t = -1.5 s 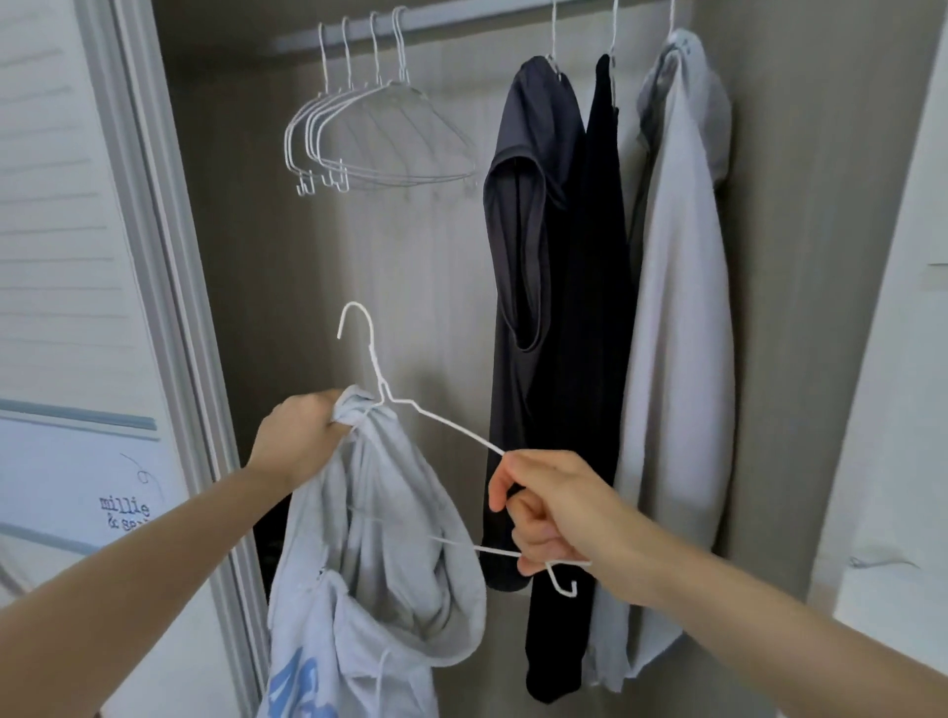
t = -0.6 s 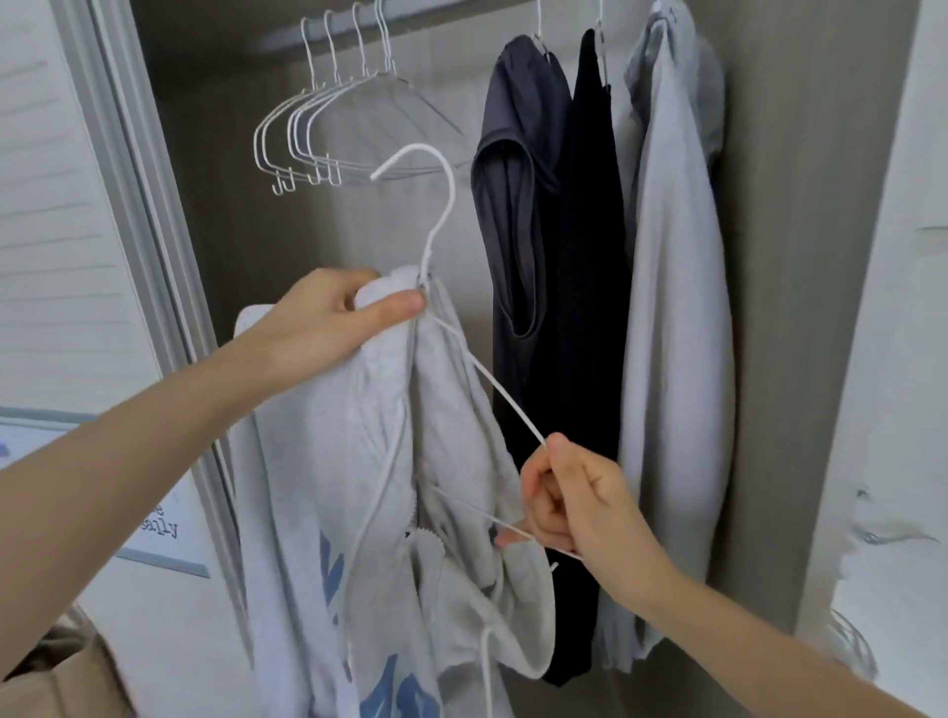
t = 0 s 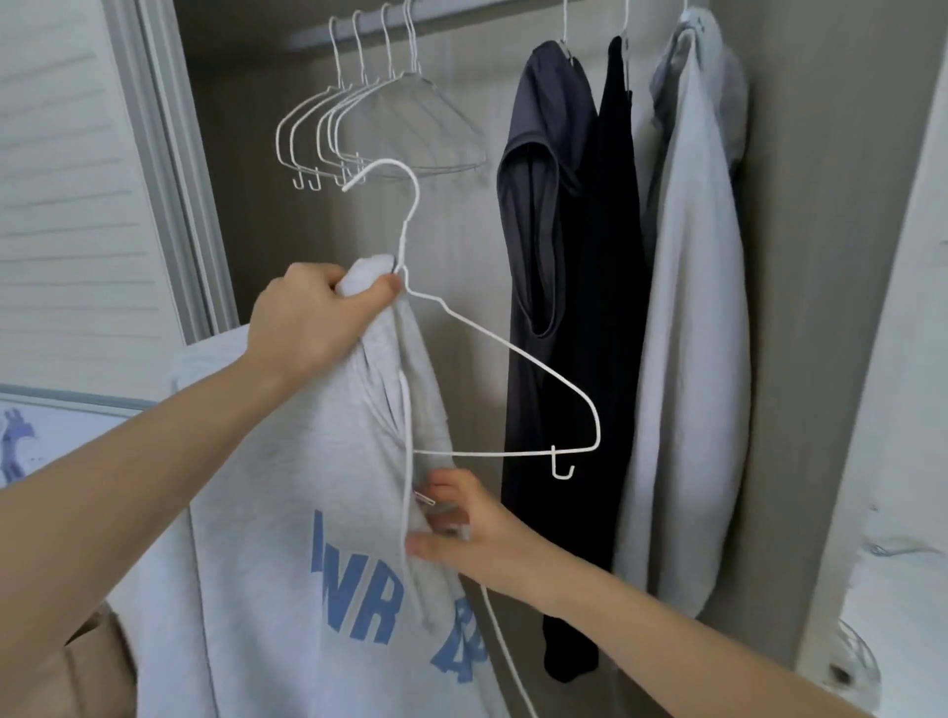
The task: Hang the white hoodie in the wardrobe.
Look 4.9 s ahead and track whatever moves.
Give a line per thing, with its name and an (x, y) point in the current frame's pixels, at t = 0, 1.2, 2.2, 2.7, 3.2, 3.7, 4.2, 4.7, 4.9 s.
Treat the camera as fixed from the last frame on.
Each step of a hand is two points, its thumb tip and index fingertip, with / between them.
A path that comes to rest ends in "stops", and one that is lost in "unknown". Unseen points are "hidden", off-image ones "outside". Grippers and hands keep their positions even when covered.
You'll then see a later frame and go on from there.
white hoodie with blue lettering: (311, 540) (257, 549) (277, 540) (266, 570) (289, 590) (324, 571) (325, 500) (440, 357) (407, 333)
white wire hanger: (415, 370) (205, 368) (228, 362) (280, 431) (285, 425) (368, 381) (314, 325) (374, 153) (385, 71)
left hand: (395, 270)/(335, 317) (167, 315)/(110, 385) (219, 293)/(155, 362) (274, 380)/(191, 412) (270, 353)/(191, 417) (215, 327)/(163, 411) (174, 300)/(165, 366) (364, 225)/(381, 176) (455, 257)/(377, 132)
right hand: (401, 541)/(419, 478) (509, 380)/(475, 403) (447, 379)/(464, 365) (498, 354)/(505, 375) (405, 390)/(421, 402) (442, 340)/(446, 370) (441, 296)/(449, 337) (416, 65)/(439, 80) (390, 18)/(418, 41)

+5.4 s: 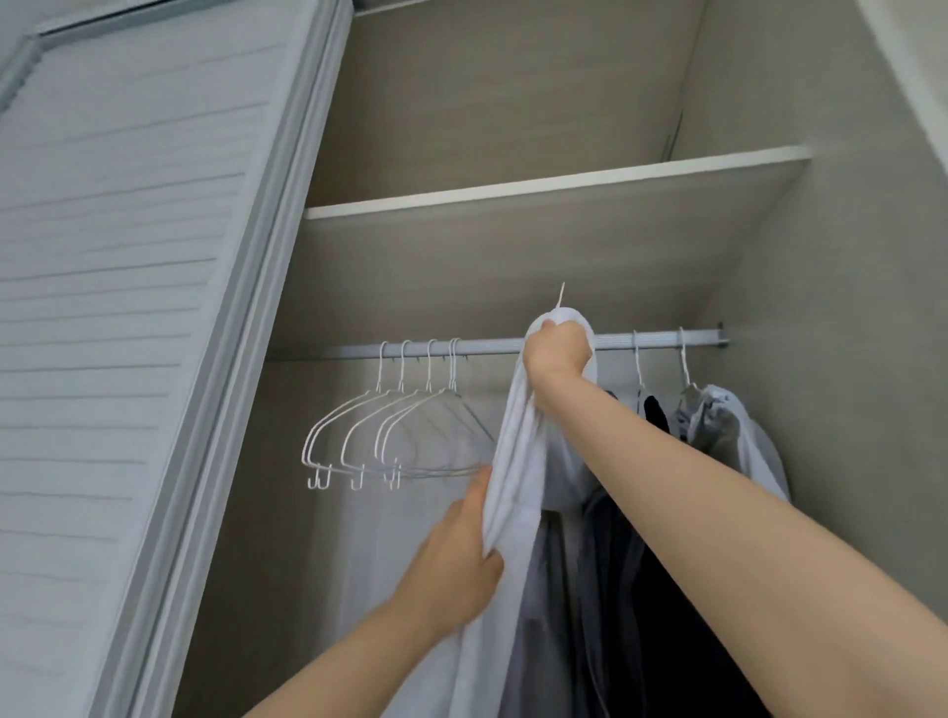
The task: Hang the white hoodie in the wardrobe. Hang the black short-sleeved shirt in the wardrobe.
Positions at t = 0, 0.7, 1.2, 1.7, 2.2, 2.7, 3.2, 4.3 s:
white hoodie with blue lettering: (514, 533) (599, 594) (581, 695) outside stops
white wire hanger: (554, 348) (565, 409) (558, 428) hidden hidden hidden hidden hidden
left hand: (492, 547)/(495, 449) (578, 617)/(579, 545) outside/(535, 622) outside unknown
right hand: (544, 324)/(540, 335) (562, 416)/(570, 410) (561, 529)/(556, 459) outside unknown

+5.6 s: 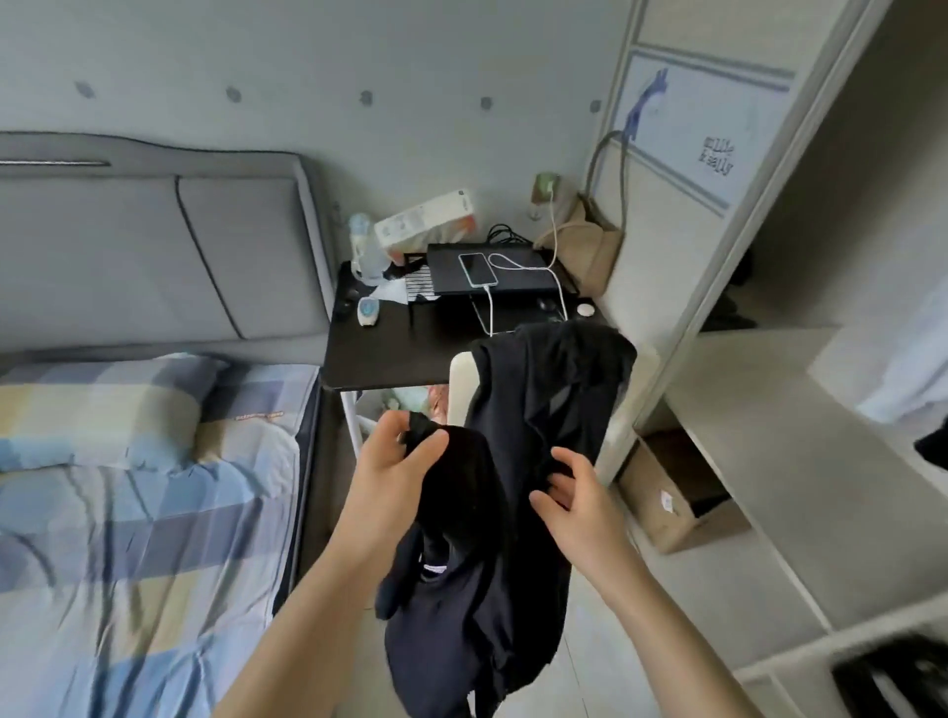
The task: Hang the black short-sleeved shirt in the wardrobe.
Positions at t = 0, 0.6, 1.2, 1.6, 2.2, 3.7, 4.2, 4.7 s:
black short-sleeved shirt: (459, 577) (583, 426) (633, 389) (633, 393) (701, 330) (882, 73) (890, 61) (895, 53)
left hand: (445, 435)/(435, 449) (606, 316)/(605, 313) (719, 310)/(734, 288) (646, 358)/(672, 361) (682, 194)/(676, 203) outside outside outside
right hand: (528, 492)/(543, 452) (656, 370)/(655, 388) (713, 245)/(706, 265) (798, 227)/(791, 235) (935, 239)/outside outside outside outside

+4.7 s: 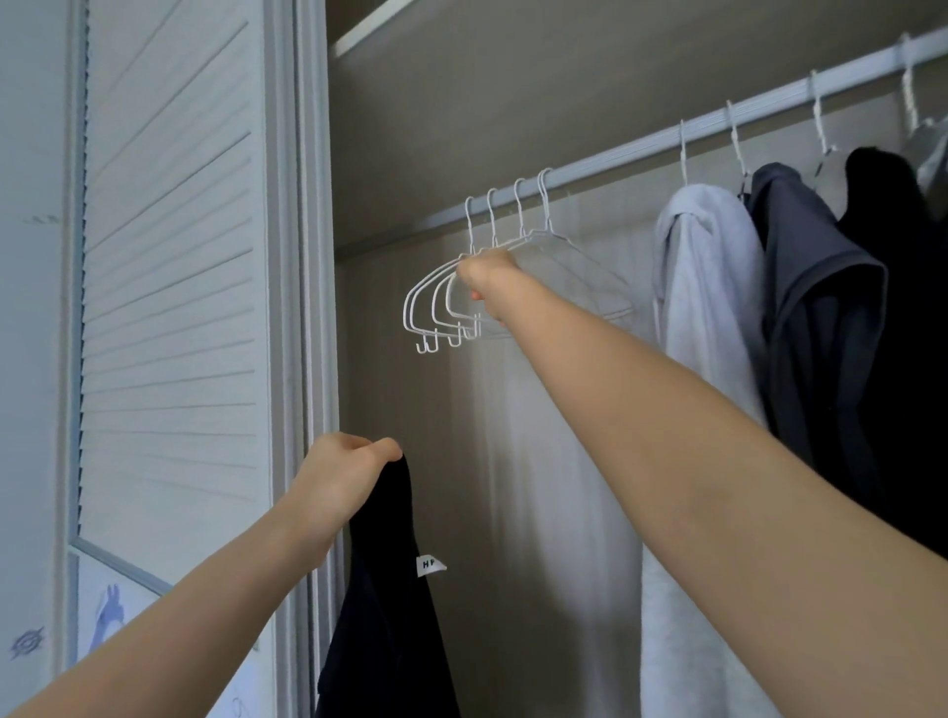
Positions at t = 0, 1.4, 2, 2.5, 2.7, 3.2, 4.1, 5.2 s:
black short-sleeved shirt: (385, 614) (374, 611) (350, 711) outside outside outside hidden hidden
white wire hanger: (548, 281) (544, 284) (573, 259) (590, 535) hidden hidden hidden outside
left hand: (397, 449)/(387, 475) (387, 483)/(390, 501) (377, 536)/(349, 546) (339, 604)/(269, 681) (306, 603)/(260, 655) (368, 659)/outside (541, 488)/(391, 647) outside
right hand: (460, 267)/(468, 269) (456, 280)/(457, 289) (485, 251)/(495, 257) (698, 507)/(675, 537) unknown

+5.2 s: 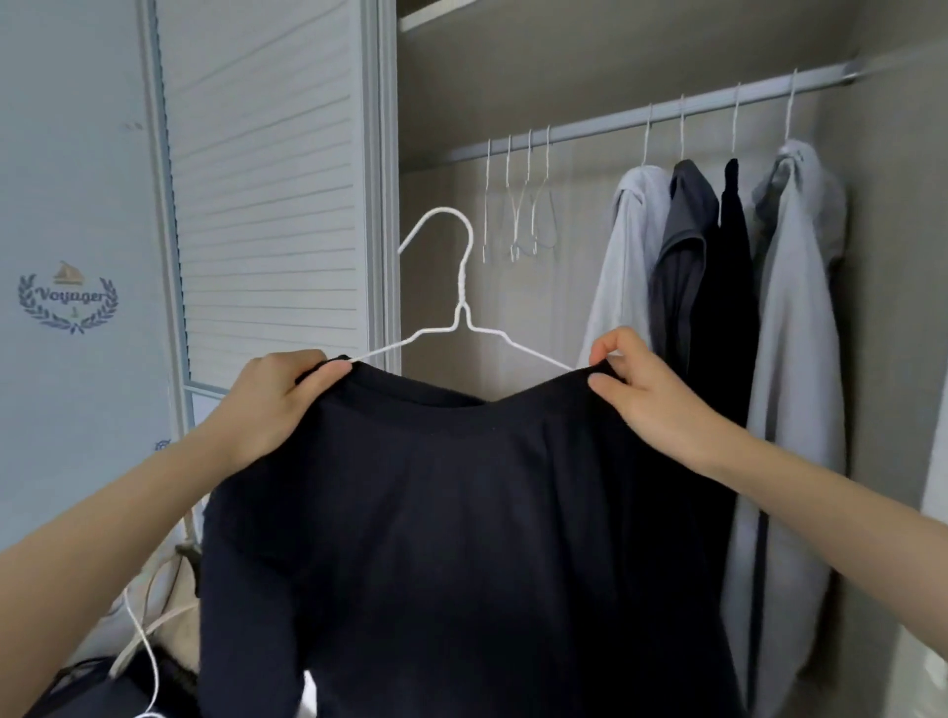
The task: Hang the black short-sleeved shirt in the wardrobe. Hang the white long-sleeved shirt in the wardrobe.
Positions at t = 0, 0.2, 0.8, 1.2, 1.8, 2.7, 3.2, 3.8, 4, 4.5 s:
black short-sleeved shirt: (459, 555) (452, 555) (436, 513) (571, 479) (521, 420) (585, 297) (572, 344) (522, 362) (522, 362) hidden
white wire hanger: (462, 385) (443, 382) (443, 359) (536, 330) (579, 238) (611, 179) (585, 212) (585, 212) hidden hidden
left hand: (346, 357)/(310, 400) (324, 354)/(296, 399) (342, 346)/(340, 385) (473, 394)/(491, 376) (542, 386)/(545, 346) (568, 316)/(573, 328) (571, 370)/(563, 350) (462, 489)/(470, 472) (385, 584)/(395, 571) unknown
right hand: (586, 374)/(587, 366) (589, 378)/(594, 386) (597, 353)/(579, 374) (642, 274)/(617, 294) (577, 219)/(575, 225) (622, 155)/(624, 152) (592, 240)/(597, 195) (522, 423)/(535, 383) (468, 524)/(477, 485) outside

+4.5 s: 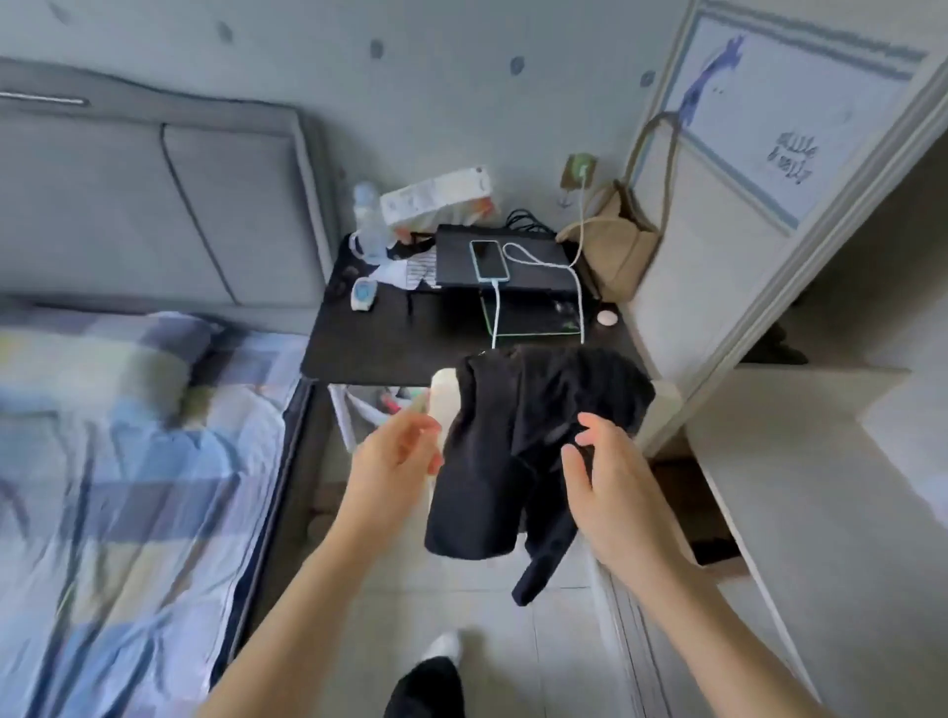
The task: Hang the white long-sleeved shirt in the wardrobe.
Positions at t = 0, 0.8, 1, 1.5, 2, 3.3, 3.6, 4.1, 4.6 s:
left hand: (427, 437)/(443, 442) outside outside outside outside unknown
right hand: (566, 445)/(576, 411) outside outside outside outside unknown

